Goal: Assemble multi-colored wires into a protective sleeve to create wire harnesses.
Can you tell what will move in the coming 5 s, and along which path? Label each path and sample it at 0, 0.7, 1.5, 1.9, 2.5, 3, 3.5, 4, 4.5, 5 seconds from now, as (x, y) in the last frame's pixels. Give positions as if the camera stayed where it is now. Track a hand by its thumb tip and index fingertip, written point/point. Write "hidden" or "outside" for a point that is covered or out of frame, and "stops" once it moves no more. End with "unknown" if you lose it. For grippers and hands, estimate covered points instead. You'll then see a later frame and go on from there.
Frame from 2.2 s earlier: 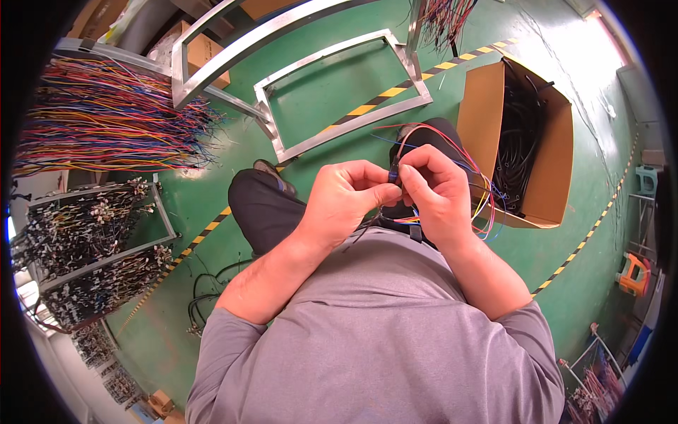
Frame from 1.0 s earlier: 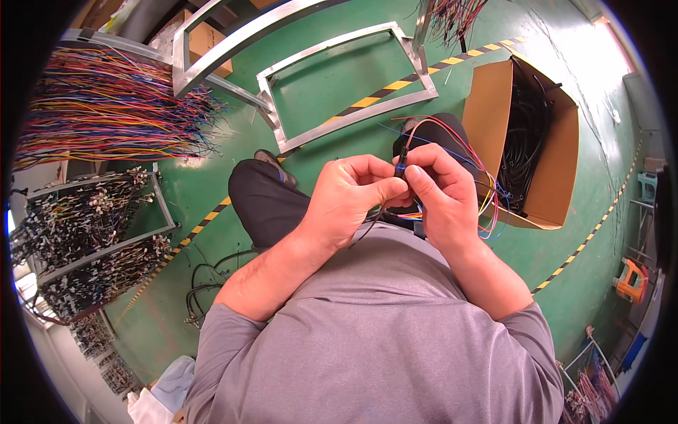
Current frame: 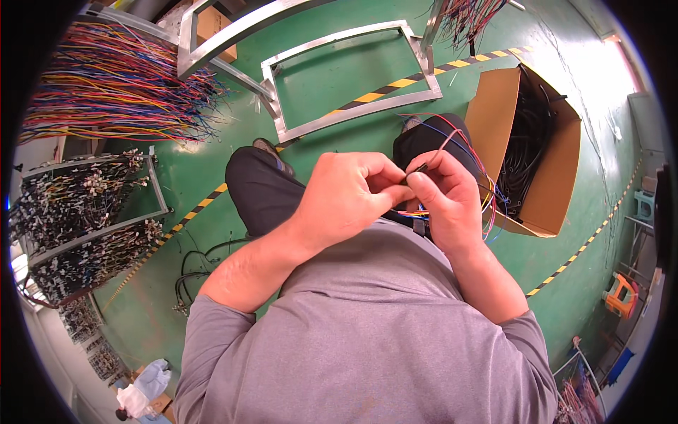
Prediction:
multi-colored wire harness: (413, 212) (409, 213) (405, 213) (401, 214) (399, 212) (400, 208) (409, 214) stops
left hand: (404, 191)/(395, 187) (384, 182)/(388, 166) (385, 194)/(392, 178) (378, 191)/(383, 179) (375, 202)/(387, 188) (374, 200)/(380, 186) (382, 190)/(381, 174) (386, 198)/(393, 203) (389, 183)/(401, 188) (401, 189)/(410, 186)
right hand: (412, 177)/(413, 174) (412, 183)/(412, 175) (418, 187)/(413, 187) (417, 193)/(413, 189) (424, 195)/(420, 195) (411, 203)/(409, 186) (414, 195)/(412, 181) (421, 184)/(413, 174) (429, 170)/(428, 156) (415, 171)/(411, 170)

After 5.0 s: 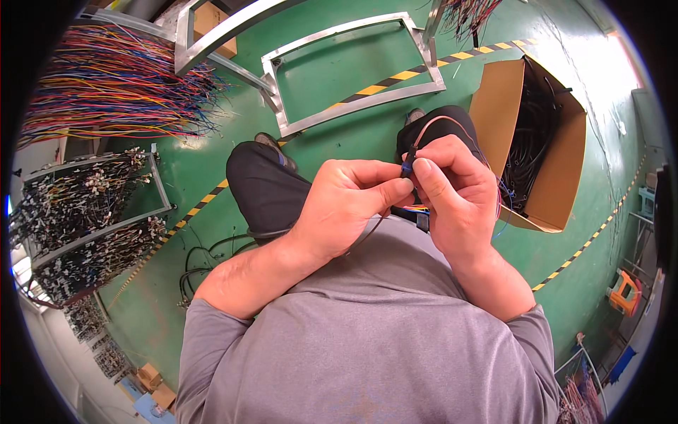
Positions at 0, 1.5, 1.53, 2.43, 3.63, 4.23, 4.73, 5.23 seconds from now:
left hand: (405, 183)/(413, 180) (408, 190)/(418, 185) (408, 190)/(418, 185) (400, 187)/(405, 171) (400, 181)/(408, 177) (395, 180)/(405, 163) (402, 181)/(398, 215) (404, 183)/(402, 197)
right hand: (419, 164)/(415, 163) (419, 173)/(417, 170) (419, 173)/(417, 170) (422, 185)/(424, 177) (419, 189)/(424, 181) (421, 182)/(420, 178) (416, 189)/(417, 187) (415, 187)/(413, 176)

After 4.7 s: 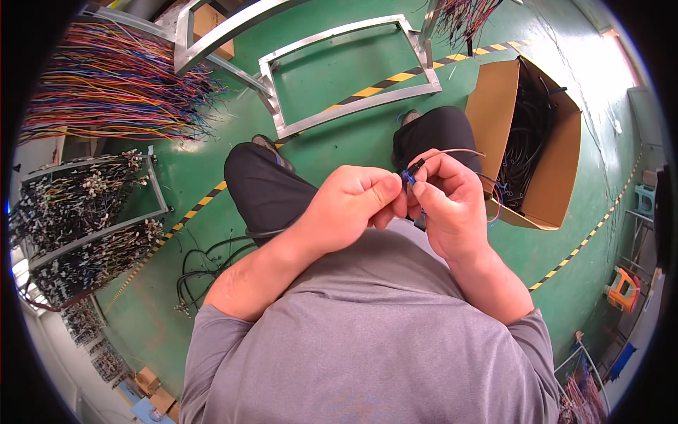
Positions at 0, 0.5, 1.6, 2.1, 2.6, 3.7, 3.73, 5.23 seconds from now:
multi-colored wire harness: (411, 196) (413, 207) (414, 207) (407, 205) (420, 206) (406, 214) (402, 214) (422, 208)
left hand: (400, 177)/(396, 211) (403, 179)/(400, 194) (395, 197)/(392, 206) (369, 160)/(378, 164) (370, 188)/(374, 188) (387, 131)/(388, 125) (385, 137)/(387, 131) (381, 171)/(385, 161)
right hand: (413, 186)/(415, 183) (413, 182)/(411, 172) (410, 151)/(400, 142) (419, 183)/(416, 181) (524, 199)/(522, 198) (532, 190)/(529, 192) (527, 193)/(526, 194) (537, 151)/(538, 134)

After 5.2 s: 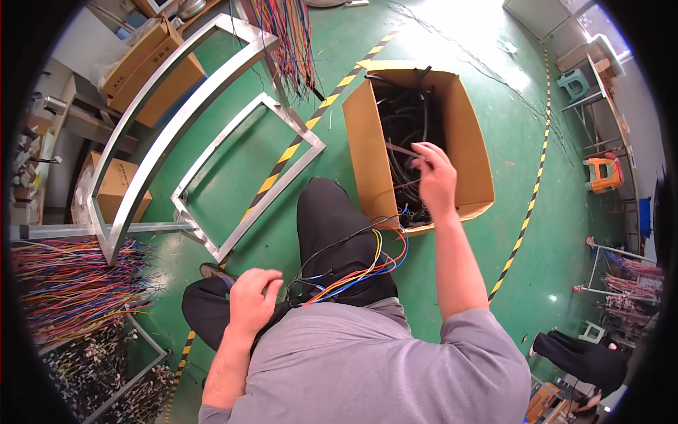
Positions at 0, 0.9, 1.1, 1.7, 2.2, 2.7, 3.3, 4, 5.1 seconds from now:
multi-colored wire harness: (337, 284) (289, 328) (283, 331) (284, 328) (280, 330) (281, 328) (285, 324) (292, 312) (301, 310)
black protective sleeve tube: hidden (180, 305) (197, 308) (207, 314) (245, 323) (258, 325) (260, 324) (266, 322) (270, 321)
left hand: (279, 282)/(278, 273) (181, 312)/(183, 296) (198, 313)/(198, 300) (211, 321)/(211, 302) (253, 327)/(246, 314) (266, 330)/(258, 317) (267, 329)/(259, 316) (268, 326)/(262, 314) (272, 326)/(266, 314)
right hand: (421, 164)/(412, 149) (298, 263)/(281, 257) (302, 270)/(285, 265) (316, 280)/(301, 276) (285, 312)/(273, 311) (288, 318)/(279, 316) stops

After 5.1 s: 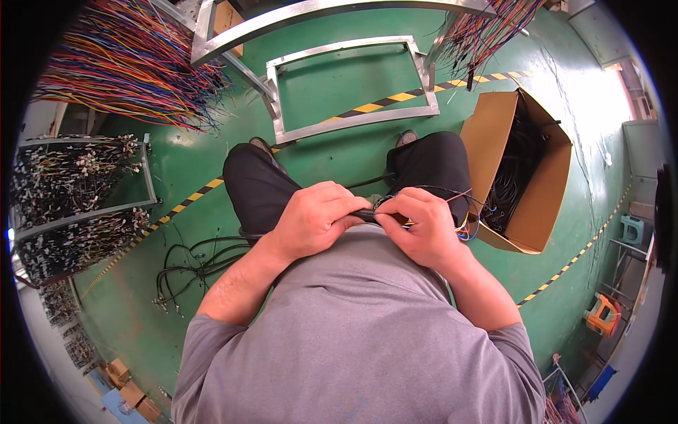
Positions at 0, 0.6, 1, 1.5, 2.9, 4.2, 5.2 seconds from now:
multi-colored wire harness: (407, 220) (405, 216) (399, 221) (397, 221) (402, 221) (394, 222) (383, 220)
black protective sleeve tube: (362, 214) (360, 209) (354, 204) (359, 205) (366, 200) (370, 177) (358, 162)
left hand: (358, 221)/(366, 204) (358, 218)/(366, 201) (353, 215)/(361, 197) (358, 213)/(366, 197) (365, 209)/(372, 191) (370, 187)/(377, 168) (359, 171)/(362, 154)
right hand: (386, 218)/(386, 215) (391, 220)/(394, 220) (396, 214)/(396, 210) (401, 209)/(401, 203) (407, 200)/(408, 197) (407, 183)/(407, 171) (390, 165)/(395, 163)

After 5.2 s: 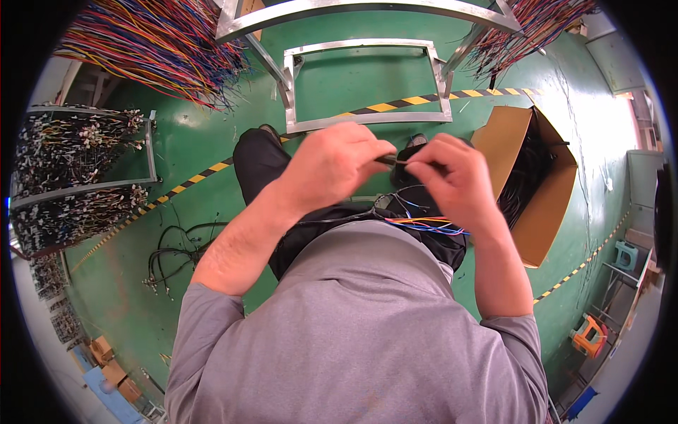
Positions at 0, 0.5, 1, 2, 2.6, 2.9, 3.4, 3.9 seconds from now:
black protective sleeve tube: (383, 160) (384, 160) (376, 160) (379, 171) (387, 167) (389, 172) stops
left hand: (384, 169)/(389, 152) (384, 169)/(390, 155) (378, 169)/(383, 155) (381, 181)/(390, 164) (387, 179)/(393, 161) (388, 184)/(394, 167) stops
right hand: (415, 167)/(420, 166) (422, 167)/(425, 168) (426, 173)/(420, 167) (412, 176)/(411, 175) (410, 172)/(412, 168) (406, 178)/(407, 175) (412, 174)/(417, 173) (406, 183)/(410, 181)

